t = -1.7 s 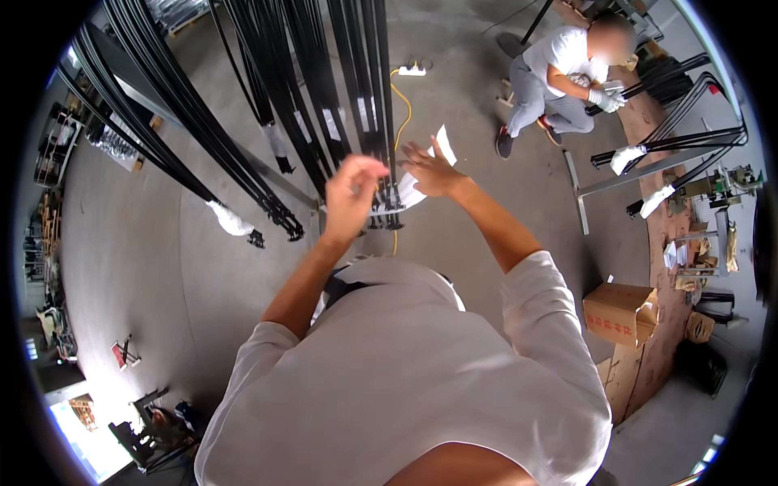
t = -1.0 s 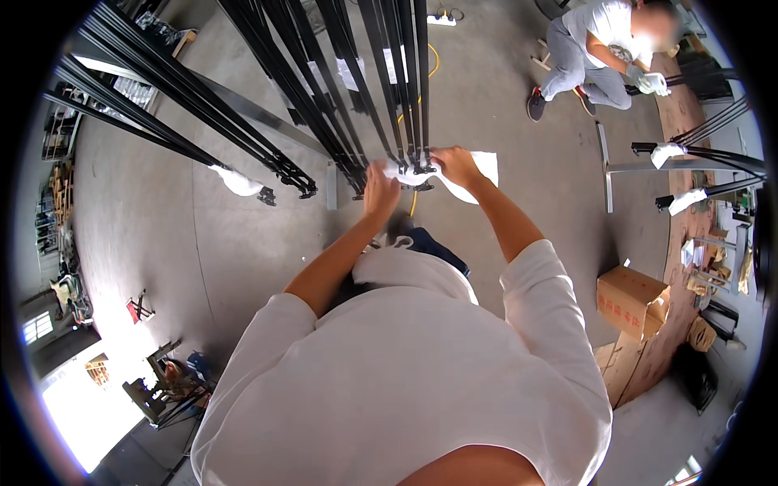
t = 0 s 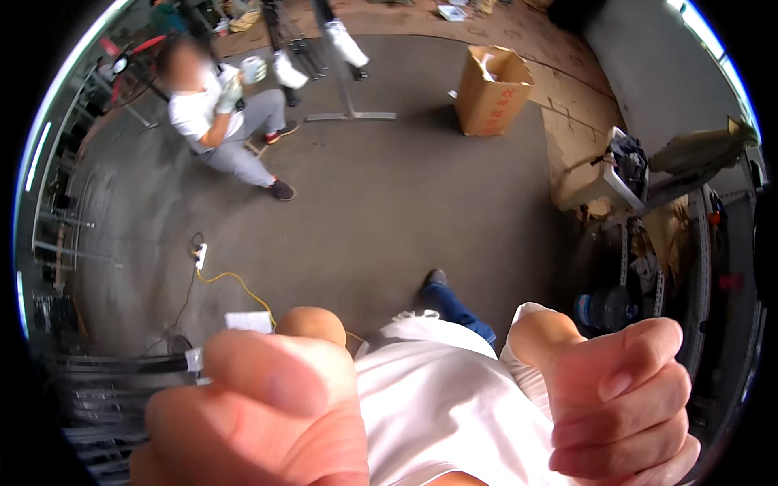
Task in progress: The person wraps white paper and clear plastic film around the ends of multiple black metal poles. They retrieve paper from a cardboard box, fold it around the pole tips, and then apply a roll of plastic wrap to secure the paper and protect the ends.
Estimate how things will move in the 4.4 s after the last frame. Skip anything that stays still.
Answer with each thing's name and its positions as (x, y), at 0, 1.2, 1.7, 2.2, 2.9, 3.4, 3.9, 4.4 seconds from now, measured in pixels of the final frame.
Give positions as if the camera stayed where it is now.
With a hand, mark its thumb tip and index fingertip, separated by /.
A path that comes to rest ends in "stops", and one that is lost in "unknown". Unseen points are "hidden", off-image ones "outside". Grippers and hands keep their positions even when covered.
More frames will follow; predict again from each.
brown cardboard box: (492, 91) (506, 67) (503, 75) stops
short white foam sheet: hidden hidden hidden hidden hidden (490, 51) (504, 161) (352, 370)
long white foam sheets: hidden (490, 94) (490, 94) (490, 91) (531, 72) (516, 44) (480, 122) (409, 326)
right hand: outside (504, 97)/(501, 97) (490, 89)/(491, 90) (500, 79)/(499, 79) (535, 66)/(535, 68) (529, 48)/(524, 49) (508, 95)/(506, 103) (412, 297)/(415, 311)

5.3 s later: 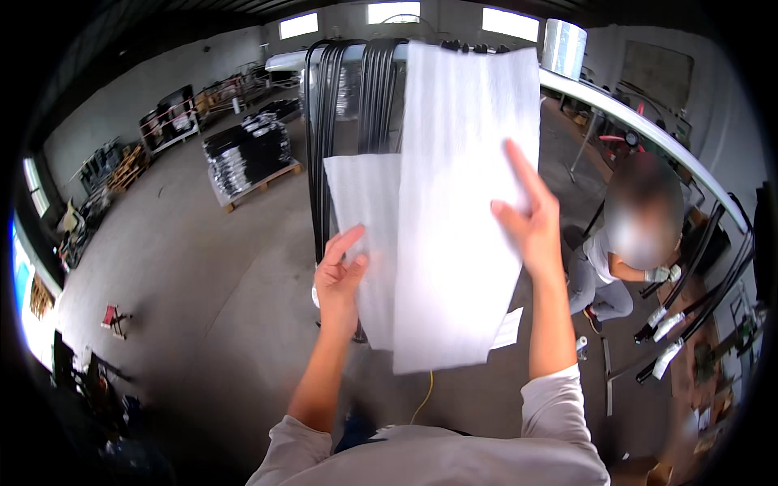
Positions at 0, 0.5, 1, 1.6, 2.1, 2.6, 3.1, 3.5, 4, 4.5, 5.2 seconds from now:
short white foam sheet: (367, 243) (360, 189) (334, 173) (317, 209) (371, 277) (384, 256) (433, 262) (414, 297) (383, 364) (411, 379) (432, 383)
long white foam sheets: (462, 207) (523, 81) (435, 70) (370, 78) (370, 78) (392, 79) (632, 194) (562, 335) (482, 390) (482, 371) (480, 354)
left hand: (369, 254)/(369, 232) (325, 204)/(331, 181) (306, 196)/(308, 174) (300, 232)/(302, 214) (342, 292)/(352, 276) (352, 271)/(361, 252) (394, 265)/(408, 251) (389, 300)/(402, 289) (373, 343)/(376, 345) (436, 340)/(443, 322) (444, 350)/(435, 358)
right hand: (501, 203)/(513, 148) (472, 18)/(467, 1) (456, 38)/(455, 35) (443, 86)/(436, 81) (448, 222)/(451, 182) (440, 66)/(424, 52) (676, 118)/(667, 100) (570, 346)/(571, 336) (497, 402)/(498, 399) (464, 379)/(465, 378) (486, 366)/(500, 360)

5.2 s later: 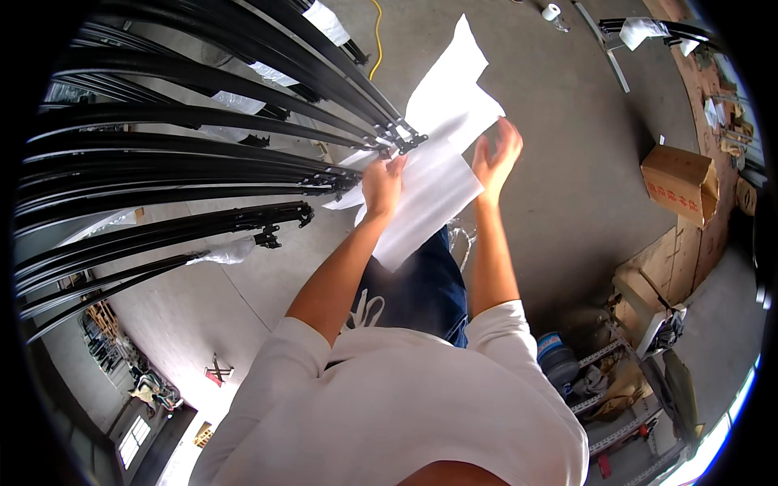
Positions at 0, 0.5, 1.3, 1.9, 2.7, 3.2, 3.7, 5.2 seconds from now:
short white foam sheet: (423, 213) (428, 206) (432, 199) (470, 252) (344, 281) (351, 257) (308, 237) (293, 283)
long white foam sheets: (456, 128) (451, 123) (454, 99) (426, 138) (377, 210) stops
bundle of black metal poles: (182, 231) (182, 231) (182, 231) (182, 231) (182, 231) (205, 217) (199, 204) (199, 294)
left hand: (402, 157)/(399, 173) (397, 157)/(399, 178) (399, 155)/(401, 164) (439, 198)/(433, 200) (317, 287)/(311, 284) (254, 192)/(240, 189) (254, 202)/(251, 203) (268, 279)/(266, 269)
right hand: (477, 144)/(492, 126) (437, 127)/(433, 118) (426, 122)/(425, 124) unknown

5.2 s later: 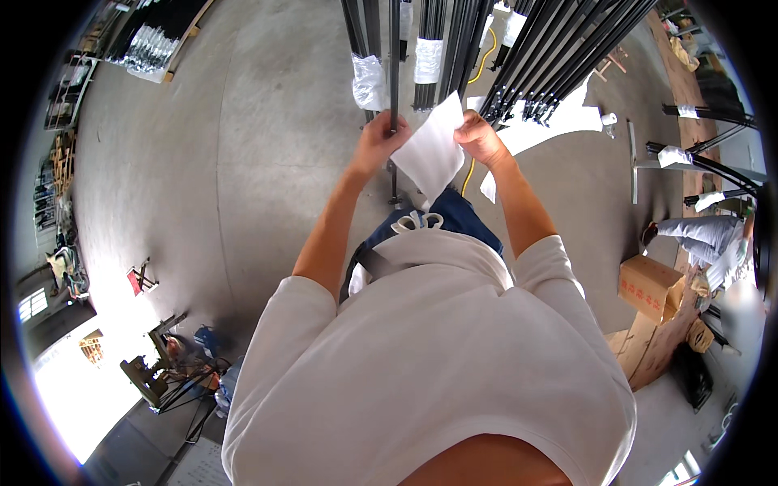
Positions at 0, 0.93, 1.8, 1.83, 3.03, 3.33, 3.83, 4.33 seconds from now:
short white foam sheet: (430, 149) (435, 207) (438, 208) (438, 207) (445, 206) (451, 205) (448, 209) (473, 195)
bundle of black metal poles: (425, 67) (445, 88) (434, 89) (434, 87) (418, 69) (433, 81) (428, 79) (410, 80)
left hand: (409, 133)/(408, 126) (445, 127)/(458, 128) (431, 135)/(435, 129) (429, 133)/(435, 129) (416, 149)/(426, 133) (430, 152)/(433, 129) (435, 142)/(428, 138) (429, 136)/(425, 139)
right hand: (456, 134)/(449, 131) (441, 184)/(446, 185) (434, 150)/(444, 149) (434, 150)/(443, 150) (420, 148)/(425, 130) (425, 147)/(427, 129) (426, 150)/(430, 137) (464, 137)/(470, 132)

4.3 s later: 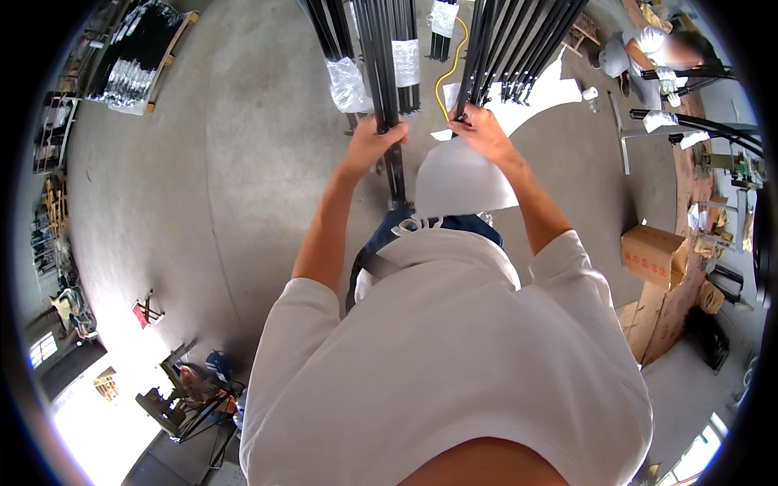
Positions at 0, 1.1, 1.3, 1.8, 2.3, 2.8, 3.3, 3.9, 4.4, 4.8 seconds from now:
short white foam sheet: (462, 180) (467, 195) (453, 203) (438, 185) (436, 188) (411, 179) (411, 167) (420, 174) (413, 172) (416, 166)
bundle of black metal poles: (382, 73) (428, 68) (426, 73) (401, 89) (386, 89) (386, 92) (386, 91) (384, 97) stops
left hand: (409, 126)/(406, 130) (442, 114)/(460, 99) (440, 112)/(460, 102) (424, 129)/(440, 117) (408, 140)/(415, 123) (393, 166)/(405, 143) (392, 156)/(406, 140) (392, 161)/(391, 149) (381, 154)/(379, 151) (377, 143)/(378, 139)
right hand: (445, 123)/(450, 118) (461, 150)/(462, 119) (453, 161)/(453, 125) (426, 155)/(426, 139) (420, 162)/(421, 141) (410, 160)/(422, 131) (423, 150)/(423, 144) (408, 153)/(414, 149) (412, 152)/(415, 146) (420, 144)/(422, 140)

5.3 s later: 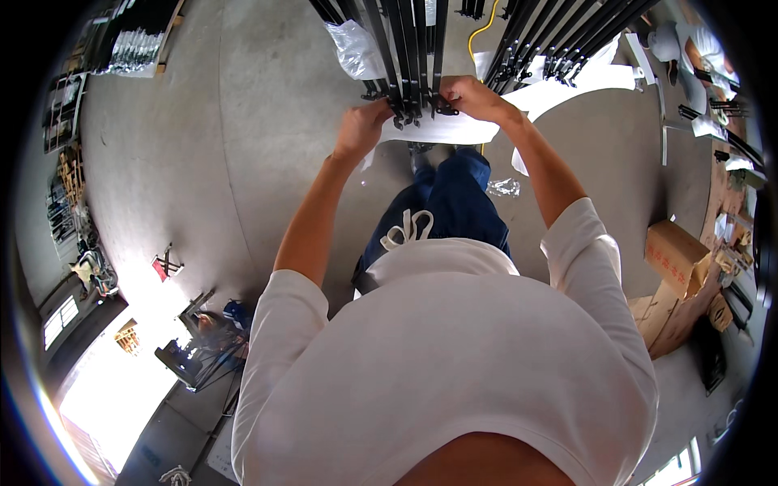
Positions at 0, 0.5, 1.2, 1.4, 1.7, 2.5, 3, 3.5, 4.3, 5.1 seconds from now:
short white foam sheet: (432, 129) (420, 123) (408, 111) (417, 111) (428, 116) (444, 110) (447, 117) (465, 127) (450, 133) (422, 128)
bundle of black metal poles: (411, 58) (410, 50) (397, 21) (406, 25) (423, 23) outside outside outside outside outside
left hand: (389, 113)/(390, 106) (379, 103)/(383, 101) (365, 94)/(367, 91) (373, 95)/(374, 90) (381, 96)/(381, 91) (411, 103)/(406, 85) (419, 107)/(423, 96) (417, 114)/(414, 87) (395, 93)/(402, 80) (377, 85)/(382, 74)
right hand: (450, 100)/(445, 100) (446, 96)/(442, 93) (419, 81)/(420, 55) (429, 93)/(434, 86) (438, 87)/(438, 87) (449, 79)/(448, 78) (461, 81)/(463, 80) (460, 86)/(463, 89) (457, 86)/(456, 90) (439, 89)/(442, 93)

